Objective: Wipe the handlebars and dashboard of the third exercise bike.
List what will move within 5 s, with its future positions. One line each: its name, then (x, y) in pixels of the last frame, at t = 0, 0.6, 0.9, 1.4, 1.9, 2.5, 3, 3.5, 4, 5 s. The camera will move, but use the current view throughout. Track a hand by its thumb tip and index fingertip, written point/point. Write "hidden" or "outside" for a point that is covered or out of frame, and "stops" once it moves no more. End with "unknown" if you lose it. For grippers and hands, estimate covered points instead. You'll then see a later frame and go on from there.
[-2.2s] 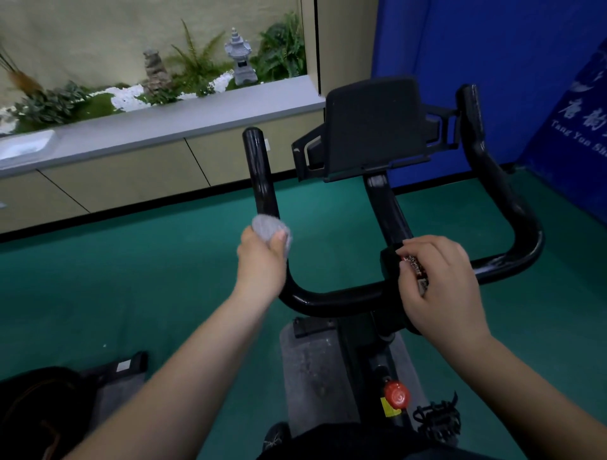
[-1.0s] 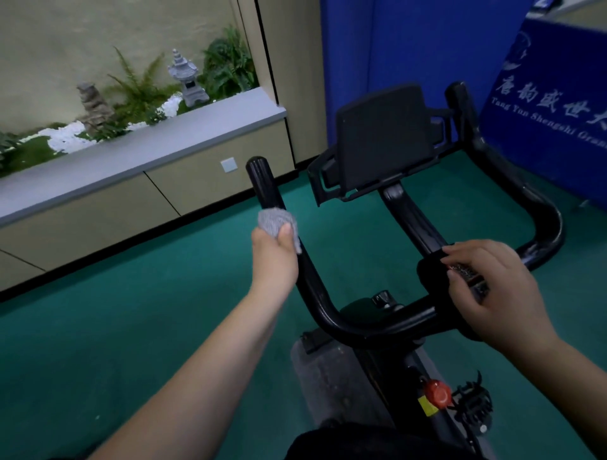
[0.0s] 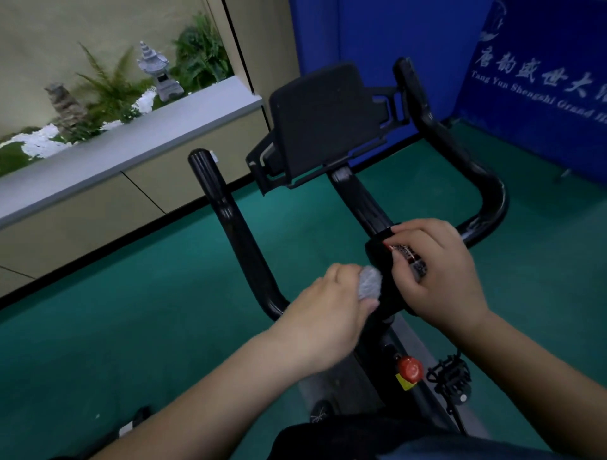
small grey towel: (369, 283) (345, 209) (388, 199) (361, 185) (354, 182) (352, 218) (350, 211) (350, 228) (374, 197) (378, 213)
left hand: (377, 294)/(365, 265) (345, 220)/(343, 187) (376, 222)/(394, 215) (344, 214)/(364, 198) (337, 206)/(355, 185) (357, 210)/(348, 206) (350, 201)/(350, 204) (350, 234)/(342, 198) (368, 283)/(351, 242) (377, 297)/(364, 265)
right hand: (399, 250)/(392, 240) (399, 252)/(401, 248) (399, 251)/(403, 249) (400, 250)/(403, 249) (399, 250)/(403, 250) (399, 251)/(403, 249) (399, 251)/(403, 247) (397, 230)/(394, 222) (371, 178)/(378, 180) (371, 219)/(377, 205)

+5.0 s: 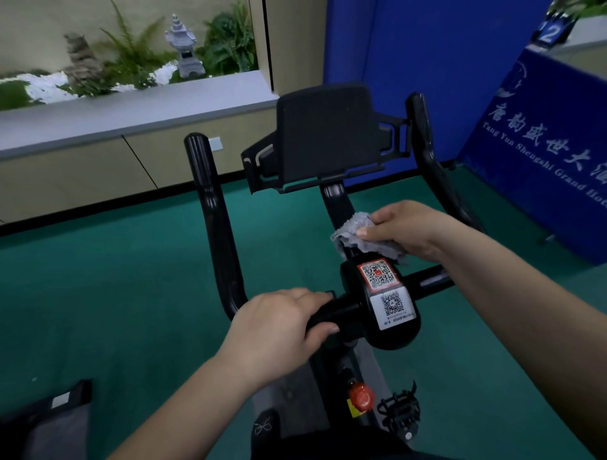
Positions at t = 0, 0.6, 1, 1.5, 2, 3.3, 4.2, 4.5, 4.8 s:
small grey towel: (362, 236) (416, 207) (418, 281) (421, 268) (460, 242) (472, 224) (416, 105) (414, 101) (425, 159)
left hand: (340, 320)/(336, 285) (349, 314)/(335, 295) (348, 313)/(334, 304) (344, 310)/(331, 307) stops
right hand: (354, 241)/(364, 229) (422, 209)/(412, 185) (416, 289)/(400, 262) (423, 272)/(408, 260) (475, 256)/(460, 237) (459, 230)/(478, 212) (412, 99)/(420, 103) (406, 100)/(424, 97) (417, 160)/(436, 158)

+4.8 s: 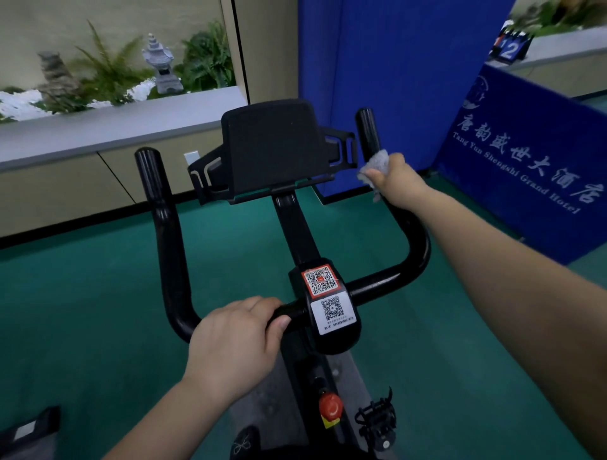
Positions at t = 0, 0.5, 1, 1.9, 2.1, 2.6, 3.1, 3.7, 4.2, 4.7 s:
small grey towel: (375, 169) (413, 232) (380, 301) (355, 279) (379, 269) (382, 269) (371, 195) (351, 118) (391, 211) (370, 280)
right hand: (366, 170)/(385, 168) (408, 232)/(424, 237) (377, 288)/(379, 301) (353, 276)/(356, 277) (374, 263)/(379, 265) (384, 272)/(376, 271) (400, 206)/(375, 207) (373, 144)/(356, 141) (413, 236)/(387, 229) (374, 315)/(357, 289)

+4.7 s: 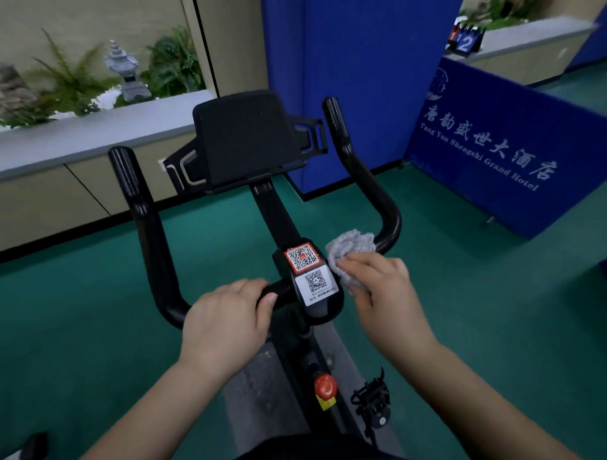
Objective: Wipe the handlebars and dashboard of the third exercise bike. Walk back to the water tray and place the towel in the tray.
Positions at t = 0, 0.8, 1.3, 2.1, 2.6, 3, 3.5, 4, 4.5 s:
small grey towel: (349, 252) (96, 394) outside outside outside outside outside outside outside
left hand: (272, 294)/(264, 297) outside outside outside outside outside outside outside outside
right hand: (356, 284)/(338, 261) (116, 410)/(83, 393) outside outside outside outside outside outside outside

